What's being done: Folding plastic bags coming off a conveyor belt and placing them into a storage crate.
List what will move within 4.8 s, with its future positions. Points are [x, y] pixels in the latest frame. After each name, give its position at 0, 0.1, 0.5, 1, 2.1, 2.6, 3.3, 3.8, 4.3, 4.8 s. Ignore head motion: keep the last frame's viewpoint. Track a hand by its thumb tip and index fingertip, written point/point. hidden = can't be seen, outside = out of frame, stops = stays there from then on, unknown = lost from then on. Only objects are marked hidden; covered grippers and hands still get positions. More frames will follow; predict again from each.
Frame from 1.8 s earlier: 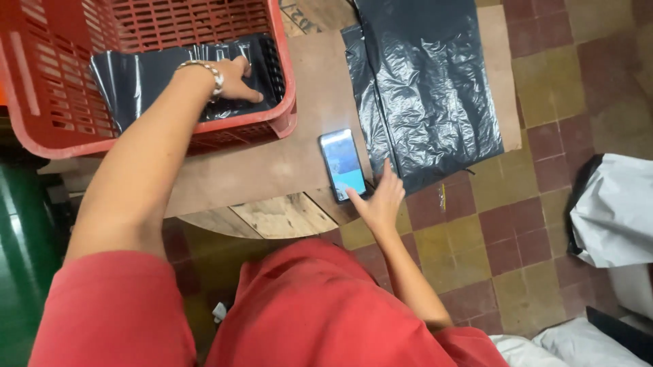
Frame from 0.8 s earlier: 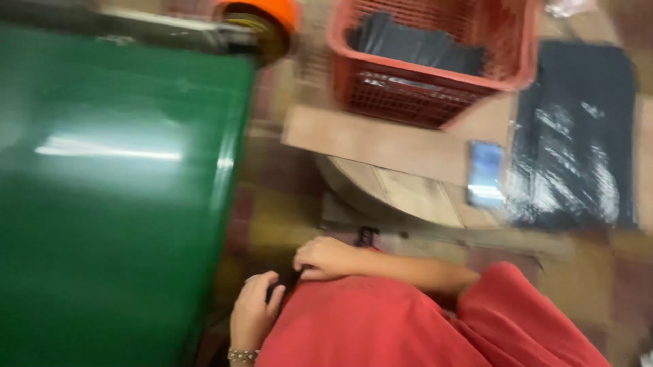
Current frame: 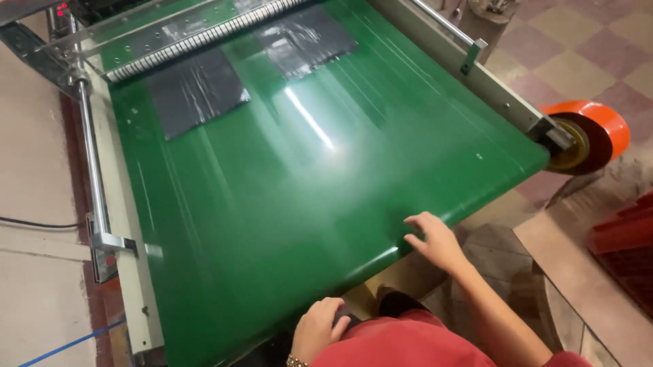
black plastic bag: [304, 41] [304, 41] [304, 41] [392, 142] [390, 167] [383, 171] [386, 165] [386, 172] [380, 184] [395, 182]
left hand: [346, 319]/[342, 307] [349, 314]/[345, 302] [388, 270]/[379, 252] [409, 256]/[406, 220] [337, 157]/[329, 156] [330, 163]/[317, 154] [322, 184]/[356, 175] [338, 210]/[338, 203] [327, 203]/[326, 210] [337, 206]/[328, 198]
right hand: [408, 237]/[407, 224] [411, 225]/[413, 208] [446, 179]/[455, 167] [452, 174]/[473, 171] [419, 143]/[418, 137] [386, 140]/[382, 116] [426, 159]/[425, 153] [424, 166]/[424, 160] [384, 144]/[381, 137] [427, 184]/[427, 184]

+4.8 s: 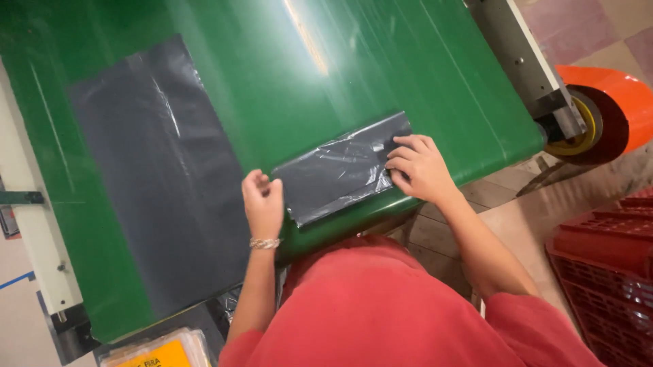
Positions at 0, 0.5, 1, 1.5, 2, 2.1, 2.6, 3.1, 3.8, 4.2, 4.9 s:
black plastic bag: [342, 169] [348, 167] [371, 172] [377, 160] [374, 153] stops
black plastic bag: [161, 175] [161, 175] [161, 175] [161, 175] [172, 199] [174, 202] [161, 179] [173, 120] [174, 110] [172, 111] [173, 128]
left hand: [277, 179]/[266, 169] [333, 209]/[304, 172] [359, 200]/[357, 205] [349, 159]/[337, 154] [266, 278]/[229, 252] [256, 269]/[230, 252] [209, 260]/[206, 251] outside/[84, 162] [98, 161]/[85, 157] [138, 132]/[124, 120] [57, 123]/[118, 115]
right hand: [387, 168]/[387, 167] [376, 147]/[388, 112] [368, 223]/[345, 211] [407, 186]/[414, 172] [261, 246]/[246, 230] [251, 248]/[233, 229] [237, 239]/[215, 235] [158, 80]/[161, 74] [197, 55]/[205, 46] [181, 59]/[183, 30] [167, 88]/[163, 81]

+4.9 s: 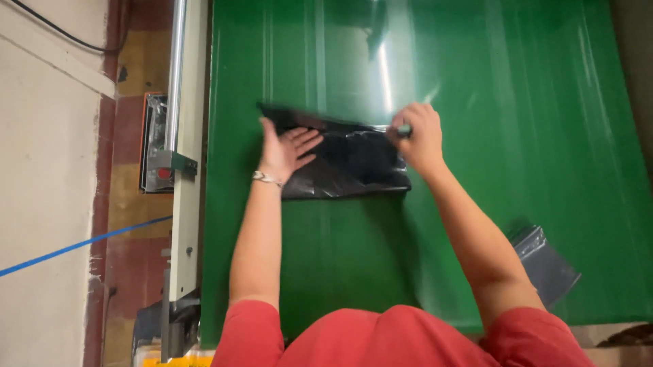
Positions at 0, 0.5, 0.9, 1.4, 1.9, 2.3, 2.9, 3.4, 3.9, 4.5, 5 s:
black plastic bag: [545, 267] [545, 267] [545, 267] [545, 267] [545, 267] [540, 269] [533, 271] outside outside outside outside
black plastic bag: [339, 155] [334, 166] [340, 187] [362, 201] [436, 239] [531, 260] [503, 250] [582, 299] outside outside outside
left hand: [263, 118]/[308, 128] [293, 200]/[288, 179] [317, 240]/[311, 238] [344, 199]/[330, 198] [450, 260]/[436, 249] [542, 255]/[524, 247] [529, 253]/[520, 238] outside outside [631, 349]/[634, 337] [634, 358]/[636, 347]
right hand: [388, 133]/[396, 129] [392, 194]/[388, 187] [327, 239]/[319, 223] [380, 220]/[376, 220] [470, 261]/[484, 251] [571, 289]/[614, 288] [548, 282]/[583, 272] outside outside outside outside

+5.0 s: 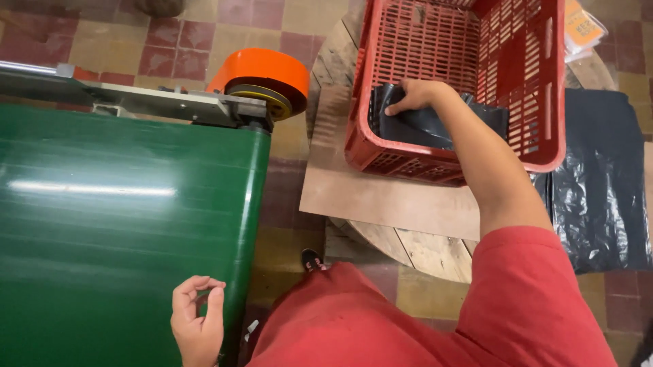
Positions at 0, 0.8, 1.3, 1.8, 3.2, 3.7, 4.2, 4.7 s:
black plastic bag: [413, 120] [406, 107] hidden hidden hidden hidden hidden hidden
black plastic bag: [413, 120] [406, 107] hidden hidden hidden hidden hidden hidden
black plastic bag: hidden hidden outside outside outside [73, 290] [56, 314] [79, 301]
left hand: [214, 289]/[207, 280] [213, 300]/[206, 294] [199, 343]/[193, 337] outside [228, 361]/[188, 355] [233, 322]/[192, 320] [197, 363]/[185, 361] [31, 342]/[24, 348]
right hand: [387, 113]/[400, 93] [384, 110]/[404, 80] [392, 92]/[379, 77] [220, 201]/[215, 186] [183, 234]/[190, 199] [198, 221]/[215, 201] [186, 227]/[167, 221] [95, 220]/[89, 218]

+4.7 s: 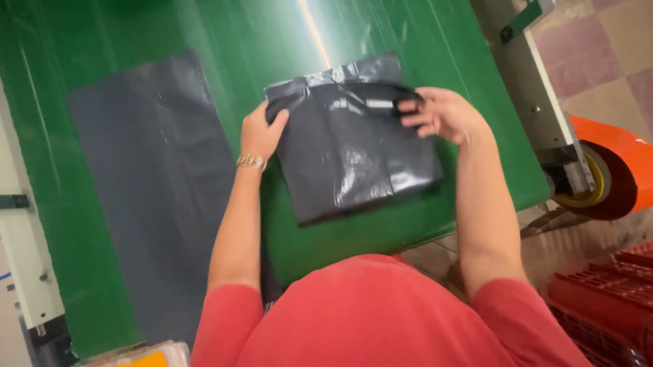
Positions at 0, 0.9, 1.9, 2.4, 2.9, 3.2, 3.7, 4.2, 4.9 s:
black plastic bag: [352, 141] [347, 134] [358, 162] [364, 173] [388, 163] stops
black plastic bag: [158, 194] [158, 194] [158, 194] [158, 194] [158, 194] [158, 194] [186, 219] [176, 193] [191, 124]
left hand: [288, 113]/[275, 107] [302, 116]/[331, 123] [344, 186]/[319, 150] [346, 227]/[337, 226] [359, 154]/[346, 157] [357, 175]/[338, 160] [259, 309]/[236, 281] [178, 282]/[187, 265] [109, 152]/[107, 156]
right hand: [417, 109]/[407, 97] [378, 80]/[374, 64] [357, 172]/[370, 133] [343, 226]/[333, 204] [408, 176]/[393, 176] [415, 206]/[418, 202] [260, 272]/[248, 252] [223, 258]/[214, 257] [181, 61]/[198, 47]

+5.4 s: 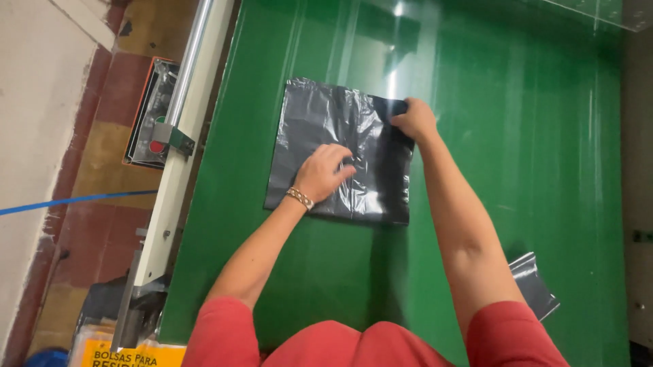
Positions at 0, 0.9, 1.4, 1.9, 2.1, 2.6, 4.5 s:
black plastic bag: [533, 287] [533, 287] [533, 287] [533, 287] [533, 287] [533, 287] outside
black plastic bag: [342, 151] [339, 188] [344, 216] [354, 233] [356, 231] [431, 281] outside
left hand: [351, 162]/[348, 153] [297, 217]/[297, 216] [316, 270]/[312, 267] [339, 214]/[332, 222] [349, 231]/[331, 218] [446, 335]/[426, 329] outside
right hand: [390, 121]/[401, 109] [387, 217]/[383, 210] [328, 269]/[323, 244] [370, 268]/[363, 266] [369, 258]/[365, 251] [447, 307]/[457, 292] outside

